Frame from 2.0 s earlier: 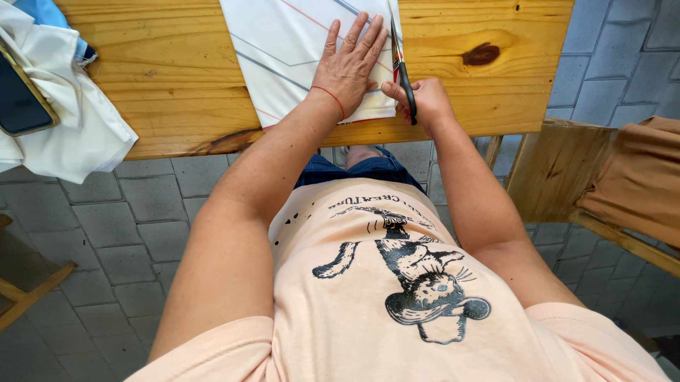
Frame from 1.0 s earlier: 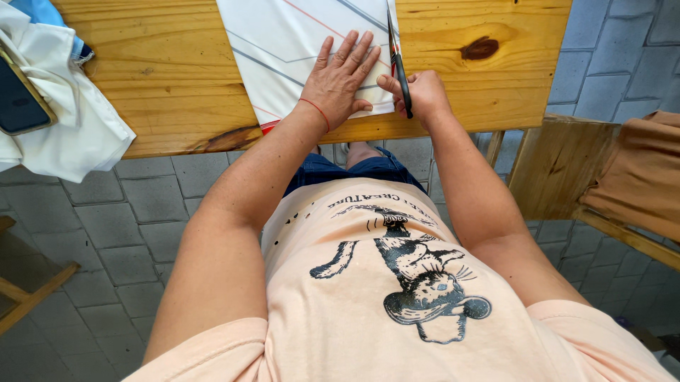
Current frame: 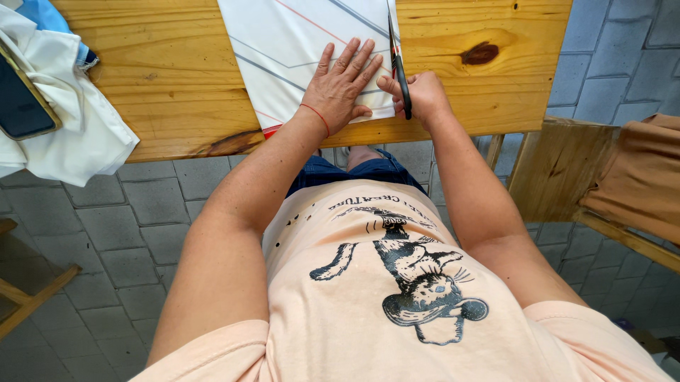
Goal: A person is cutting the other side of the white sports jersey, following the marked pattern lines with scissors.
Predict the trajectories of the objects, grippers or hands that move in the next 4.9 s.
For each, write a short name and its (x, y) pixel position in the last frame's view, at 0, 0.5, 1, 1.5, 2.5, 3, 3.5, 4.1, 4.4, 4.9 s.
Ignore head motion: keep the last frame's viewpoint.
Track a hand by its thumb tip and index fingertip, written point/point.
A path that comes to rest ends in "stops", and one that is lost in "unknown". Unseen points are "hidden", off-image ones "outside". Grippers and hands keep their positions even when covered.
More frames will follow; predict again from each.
black and red scissors: (396, 57) (398, 56) (396, 54) (397, 50) (398, 44) (398, 42) (395, 40) (396, 32) (396, 31) (393, 25)
left hand: (369, 114)/(382, 57) (369, 116)/(390, 71) (369, 117)/(391, 76) (370, 135)/(400, 95) (370, 146)/(400, 87) stops
right hand: (376, 79)/(389, 89) (377, 76)/(399, 102) (376, 73)/(394, 91) (377, 67)/(392, 86) (379, 62)/(396, 85) (377, 60)/(400, 86) (374, 60)/(395, 87) (373, 49)/(397, 73) (373, 50)/(399, 79) (371, 45)/(394, 68)

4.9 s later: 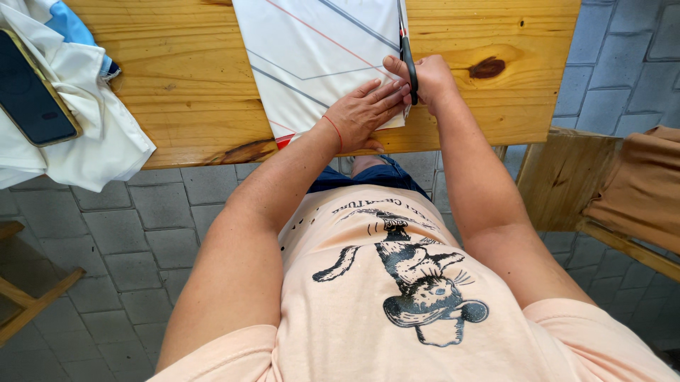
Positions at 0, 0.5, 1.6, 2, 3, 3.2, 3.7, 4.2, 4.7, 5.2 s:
black and red scissors: (405, 40) (407, 37) (407, 29) (409, 28) (406, 20) (406, 19) (405, 18) (405, 12) (405, 12) (405, 5)
right hand: (383, 59)/(405, 81) (384, 57)/(407, 79) (383, 49)/(406, 70) (384, 49)/(411, 73) (380, 35)/(404, 54) (382, 36)/(406, 61) (382, 37)/(405, 62) (380, 29)/(405, 45) (380, 29)/(408, 54) (378, 21)/(403, 35)

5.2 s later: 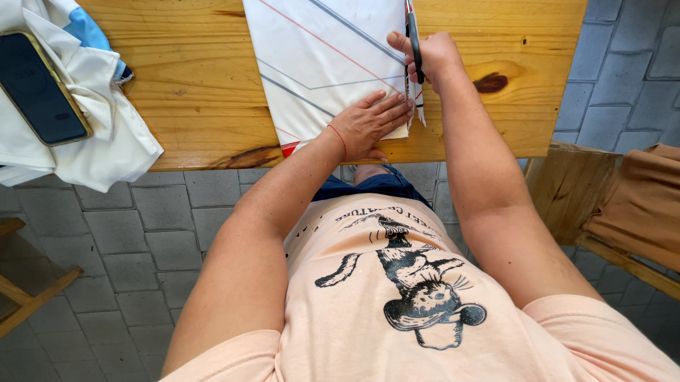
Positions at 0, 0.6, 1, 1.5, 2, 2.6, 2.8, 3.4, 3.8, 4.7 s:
black and red scissors: (412, 21) (413, 17) (413, 17) (412, 8) (413, 6) (412, 1) outside outside stops
right hand: (386, 35)/(410, 50) (386, 31)/(413, 56) (387, 34)/(412, 57) (385, 19)/(408, 39) (385, 22)/(413, 49) (384, 5)/(405, 24) (383, 4)/(400, 24) (381, 6)/(408, 27) outside/(400, 20) outside/(400, 16)

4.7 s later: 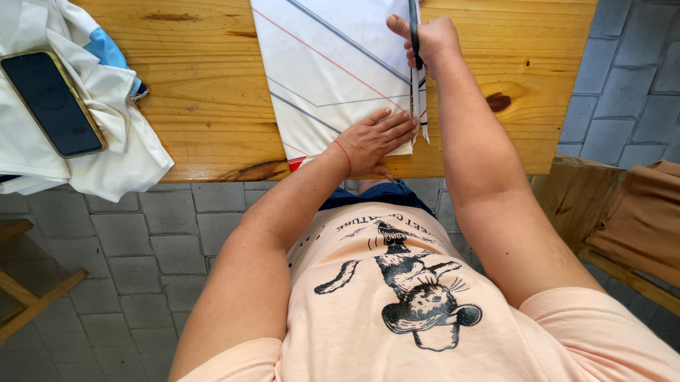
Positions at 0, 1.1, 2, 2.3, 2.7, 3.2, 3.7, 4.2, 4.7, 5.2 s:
black and red scissors: (413, 18) (415, 12) (417, 4) (416, 5) outside outside outside outside stops
right hand: (386, 17)/(406, 39) (387, 8)/(408, 31) outside/(416, 28) outside/(411, 17) outside outside/(417, 7) outside outside outside outside

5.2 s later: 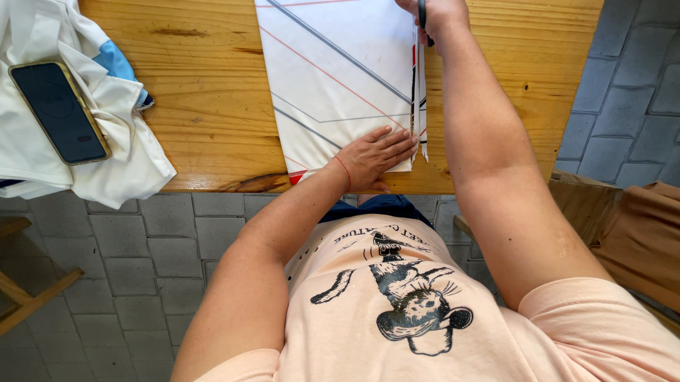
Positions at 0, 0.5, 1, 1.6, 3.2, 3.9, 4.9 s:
black and red scissors: (422, 11) (423, 20) (508, 67) (520, 70) (526, 63) stops
white jersey with red and gray lines: (338, 85) (338, 85) (338, 85) (343, 110) hidden (346, 32) (349, 87)
thin white fabric strip: (422, 83) (422, 83) (422, 83) (422, 83) (454, 32) (471, 51) (471, 51)
left hand: (387, 195)/(417, 148) (388, 196)/(417, 148) (384, 188)/(422, 148) (364, 166)/(365, 172) unknown
right hand: (394, 2)/(414, 5) (393, 10)/(416, 17) (496, 96)/(518, 93) (510, 91)/(532, 87) (443, 73)/(453, 45) (406, 72)/(387, 60) (410, 147)/(404, 131)

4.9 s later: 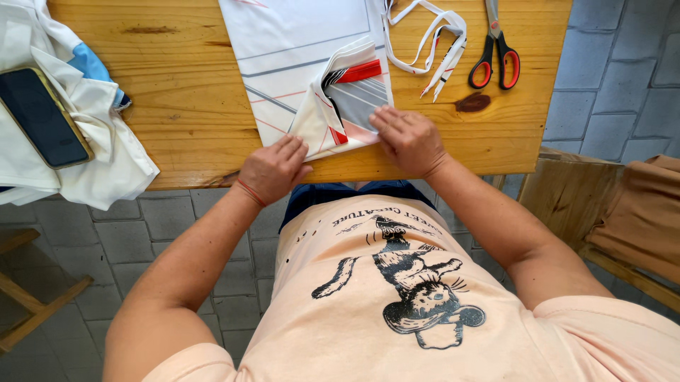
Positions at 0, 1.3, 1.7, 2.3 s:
thin white fabric strip: (436, 32) (454, 39) (451, 41) (447, 42)
right hand: (378, 129)/(370, 113) (392, 47)/(397, 12) (417, 54)/(439, 24) (414, 46)/(422, 22)

